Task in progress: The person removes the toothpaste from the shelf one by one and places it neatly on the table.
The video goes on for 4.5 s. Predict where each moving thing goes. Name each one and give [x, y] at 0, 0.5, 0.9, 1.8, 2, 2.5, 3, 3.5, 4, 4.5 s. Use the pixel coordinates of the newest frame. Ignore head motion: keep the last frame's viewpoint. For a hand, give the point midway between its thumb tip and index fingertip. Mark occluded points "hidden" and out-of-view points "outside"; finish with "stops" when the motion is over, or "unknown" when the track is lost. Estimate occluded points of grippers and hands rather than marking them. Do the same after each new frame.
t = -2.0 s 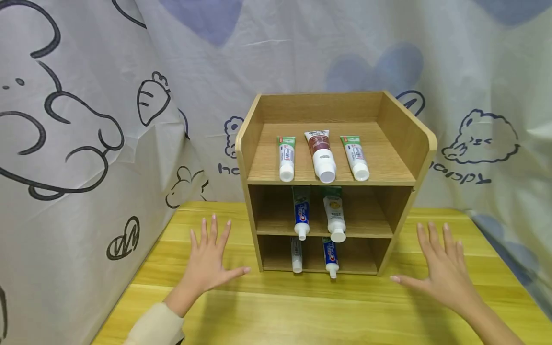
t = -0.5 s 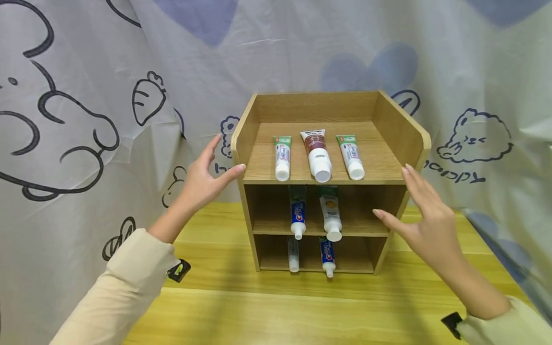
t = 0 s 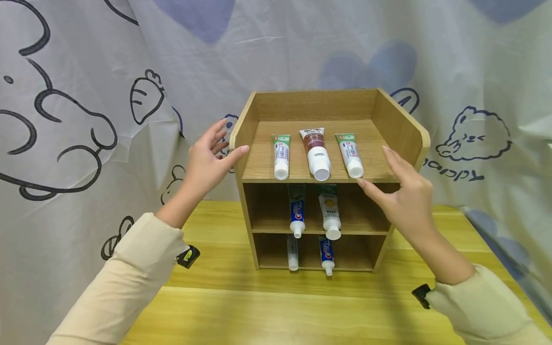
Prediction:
green and white toothpaste tube: [350, 155] [350, 155] [350, 155] [350, 155] [353, 154] [358, 154] [367, 151] [388, 135] [419, 123] [449, 123]
right hand: [366, 166] [351, 159] [344, 159] [349, 162] [354, 160] [362, 157] [373, 154] [397, 140] [430, 129] [457, 131]

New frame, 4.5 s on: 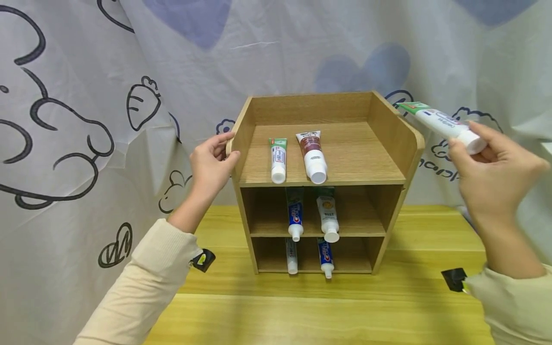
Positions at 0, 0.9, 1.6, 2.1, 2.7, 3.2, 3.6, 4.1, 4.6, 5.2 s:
green and white toothpaste tube: [443, 125] [448, 147] [443, 164] [440, 177] [431, 194] [424, 209] [420, 218] [414, 229] [409, 237] [401, 246]
right hand: [451, 132] [456, 156] [446, 173] [441, 185] [433, 201] [423, 215] [420, 224] [413, 232] [408, 240] [398, 244]

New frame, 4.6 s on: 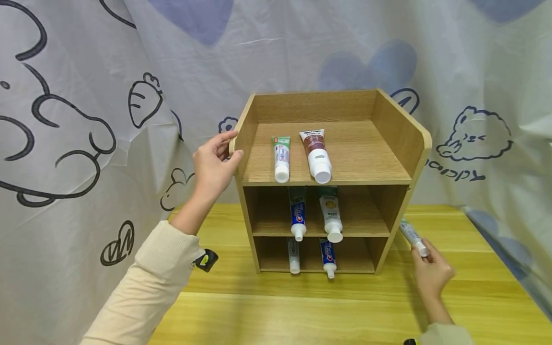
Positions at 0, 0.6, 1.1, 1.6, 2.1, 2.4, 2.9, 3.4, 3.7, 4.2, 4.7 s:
green and white toothpaste tube: [413, 238] [402, 246] [402, 247] [398, 251] stops
right hand: [411, 240] [401, 244] [400, 248] [395, 252] [394, 252] [399, 245] [410, 227] [419, 216] [420, 212] [413, 202] [390, 192]

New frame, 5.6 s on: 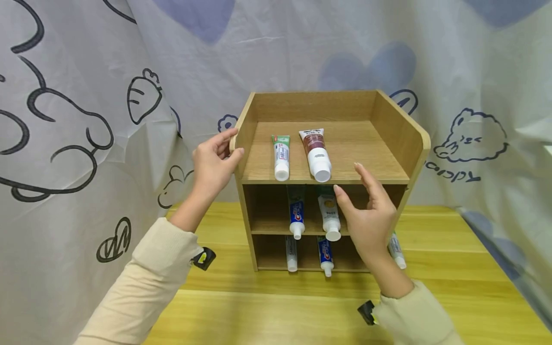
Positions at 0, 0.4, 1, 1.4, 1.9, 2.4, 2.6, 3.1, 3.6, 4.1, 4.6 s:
maroon and white toothpaste tube: [317, 154] [317, 154] [316, 154] [316, 154] [319, 153] [326, 156] [329, 156] [337, 158] [349, 157] [362, 145] [389, 125]
right hand: [341, 176] [325, 166] [313, 162] [312, 160] [319, 158] [329, 160] [333, 160] [343, 162] [355, 160] [369, 148] [399, 130]

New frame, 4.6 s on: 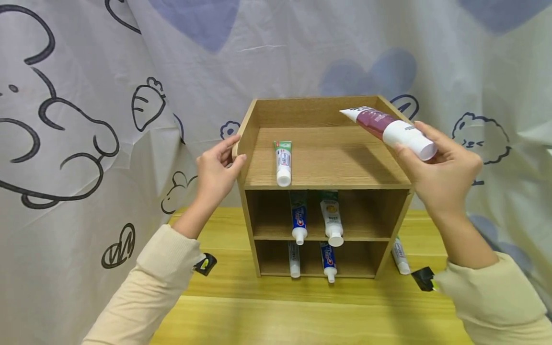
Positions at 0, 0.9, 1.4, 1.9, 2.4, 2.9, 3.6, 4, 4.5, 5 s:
maroon and white toothpaste tube: [390, 130] [449, 137] [462, 149] [467, 169] [465, 189] [455, 205] [447, 226] [443, 237] [436, 249] [434, 252]
right hand: [400, 135] [459, 142] [472, 156] [474, 176] [472, 197] [462, 215] [452, 233] [448, 242] [439, 251] [437, 254]

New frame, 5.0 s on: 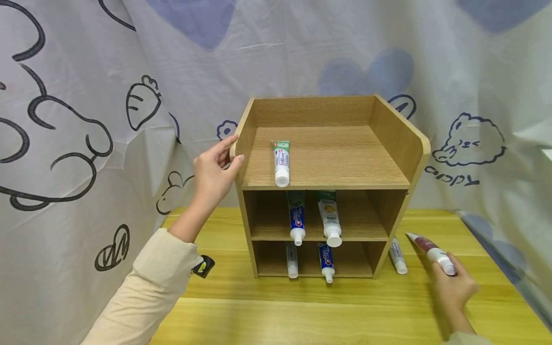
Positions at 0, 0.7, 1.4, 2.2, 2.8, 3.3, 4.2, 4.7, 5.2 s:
maroon and white toothpaste tube: [432, 252] [426, 248] stops
right hand: [434, 254] [429, 254] [422, 254] [428, 248] [434, 236] [423, 230] [404, 220] [394, 211] [375, 201]

